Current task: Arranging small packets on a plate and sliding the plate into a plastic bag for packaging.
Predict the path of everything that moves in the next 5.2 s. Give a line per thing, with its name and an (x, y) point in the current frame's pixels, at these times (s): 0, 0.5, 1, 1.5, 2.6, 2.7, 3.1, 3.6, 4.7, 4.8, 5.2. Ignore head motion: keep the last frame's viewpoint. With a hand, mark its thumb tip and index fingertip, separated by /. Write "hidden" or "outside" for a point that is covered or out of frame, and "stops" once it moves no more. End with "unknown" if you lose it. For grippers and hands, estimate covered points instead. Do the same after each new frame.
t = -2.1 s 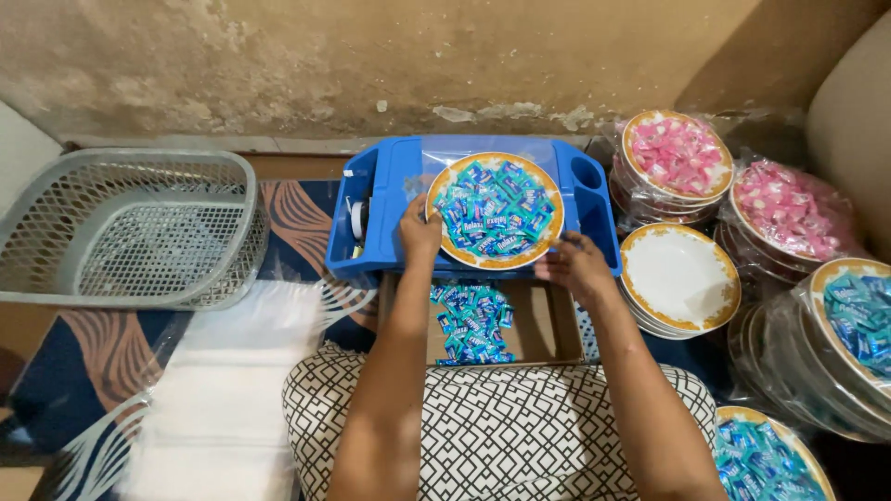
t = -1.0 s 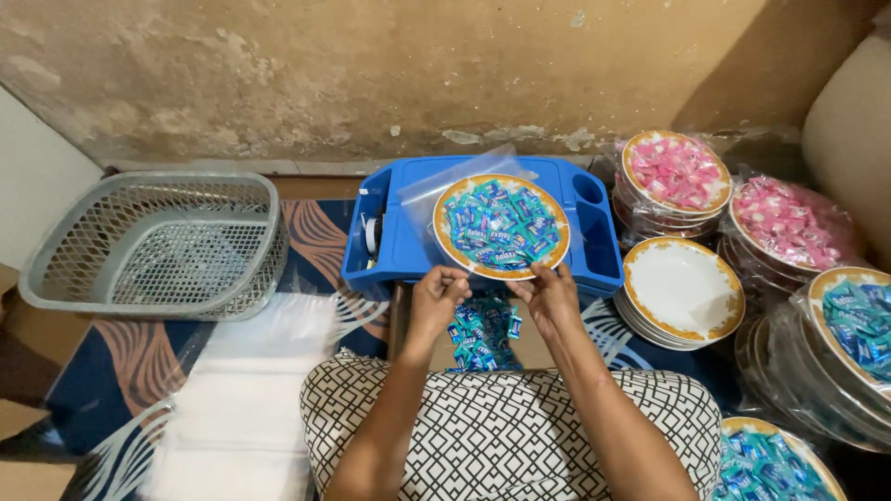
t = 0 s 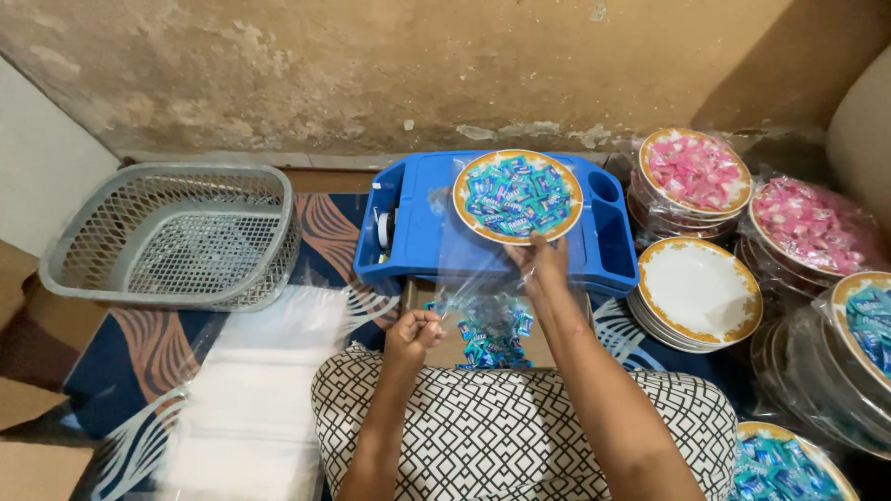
gold-rimmed plate filled with blue candy packets: (517, 196) (506, 224) (506, 224) (506, 224) (506, 224) (506, 224) (506, 224) (498, 232) (504, 285) (511, 293) (565, 307)
clear plastic bag: (501, 239) (506, 248) (505, 257) (504, 264) (504, 267) (502, 263) (499, 239) (497, 232) (502, 263) (508, 273) (549, 282)
left hand: (435, 323)/(436, 318) (432, 329)/(433, 324) (452, 273)/(443, 275) (450, 302)/(450, 297) (447, 285)/(440, 276) (440, 283)/(441, 277) (443, 276)/(426, 264) (448, 252)/(436, 263) (467, 303)/(462, 290) (469, 313)/(465, 298) (494, 324)/(466, 314)
right hand: (535, 230)/(559, 225) (534, 334)/(529, 294) (570, 269)/(565, 281) (559, 301)/(559, 303) (563, 263)/(566, 274) (555, 271)/(557, 279) (558, 266)/(563, 272) (545, 254)/(549, 267) (547, 296)/(552, 286) (553, 307)/(557, 294) (595, 338)/(590, 312)

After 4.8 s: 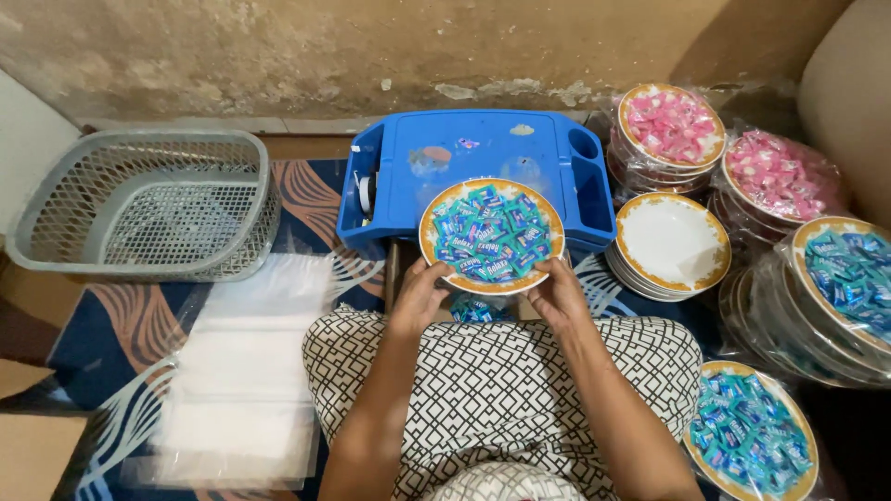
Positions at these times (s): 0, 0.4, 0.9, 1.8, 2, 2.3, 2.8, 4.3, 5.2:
gold-rimmed plate filled with blue candy packets: (491, 235) (541, 243) (612, 265) (842, 416) (844, 450) (816, 439) (785, 434) (759, 391) (759, 391)
clear plastic bag: (490, 228) (534, 235) (589, 259) (836, 415) (840, 449) (811, 438) (783, 433) (759, 386) (759, 386)
empty white plate with gold rim: (671, 242) (671, 242) (671, 242) (671, 242) (671, 242) (671, 242) (671, 242) (689, 225) (494, 174)
left hand: (453, 268)/(449, 254) (477, 275)/(450, 269) (512, 281)/(522, 262) (755, 352)/(769, 365) (766, 384)/(765, 402) (747, 383)/(735, 388) (734, 414)/(708, 380) (654, 231)/(636, 225) (460, 202)/(431, 192)
right hand: (534, 260)/(538, 248) (575, 287)/(570, 263) (625, 322)/(616, 293) outside/(868, 434) outside/(872, 473) (877, 478)/(834, 457) (849, 458)/(858, 476) (705, 257)/(720, 260) (525, 202)/(548, 194)

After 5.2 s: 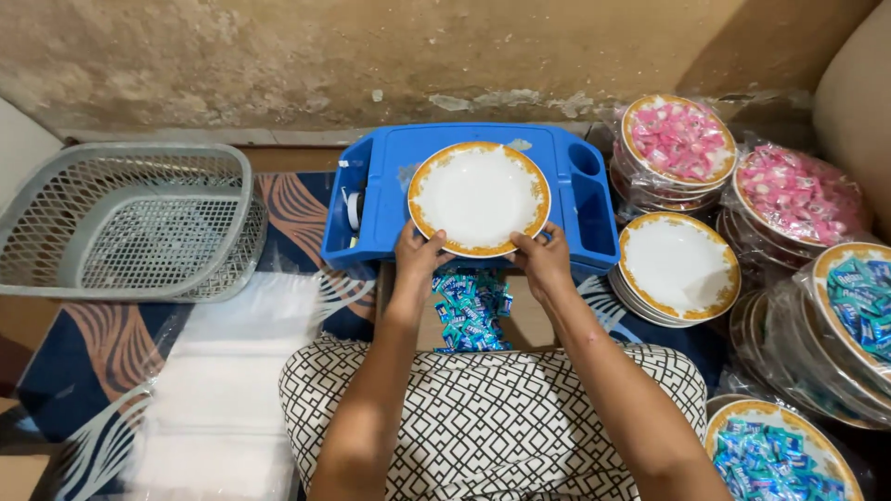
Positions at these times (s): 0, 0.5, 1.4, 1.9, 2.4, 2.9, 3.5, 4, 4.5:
clear plastic bag: (226, 383) (226, 383) (226, 383) (217, 399) (157, 338) (384, 80) (462, 175) (464, 186) (464, 177)
left hand: (442, 230)/(412, 218) (442, 231)/(417, 221) (226, 411)/(186, 397) (212, 408)/(211, 410) (128, 334)/(123, 329) (351, 126)/(336, 106) (402, 222)/(370, 199) (400, 219)/(398, 213) (410, 228)/(400, 214)
right hand: (511, 232)/(537, 222) (509, 233)/(537, 223) (241, 368)/(242, 332) (252, 388)/(247, 351) (205, 357)/(219, 323) (453, 154)/(457, 148) (528, 190)/(547, 183) (531, 217)/(541, 200) (532, 232)/(540, 209)

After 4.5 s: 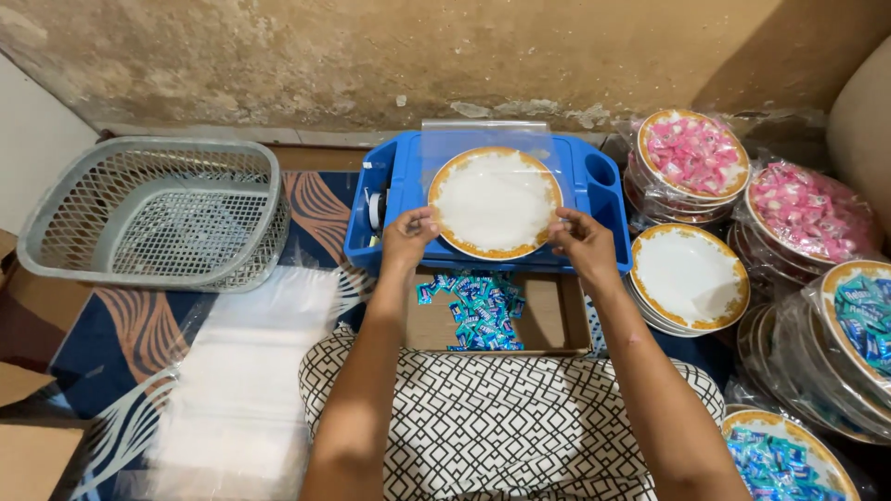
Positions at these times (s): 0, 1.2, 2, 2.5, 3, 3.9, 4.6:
empty white plate with gold rim: (494, 203) (494, 203) (494, 203) (494, 203) (498, 202) (531, 308) (509, 278)
clear plastic bag: (490, 178) (504, 164) (510, 169) (510, 172) (502, 169) (500, 174) (497, 176)
left hand: (437, 224)/(428, 210) (444, 216)/(441, 206) (462, 222)/(442, 211) (445, 220)/(440, 216) (433, 201)/(433, 202) (430, 197)/(431, 197) (433, 215)/(432, 211)
right hand: (551, 231)/(559, 211) (575, 217)/(579, 208) (574, 215)/(577, 218) (584, 226)/(586, 220) (530, 239)/(557, 238) (590, 285)/(597, 258) (563, 262)/(567, 233)

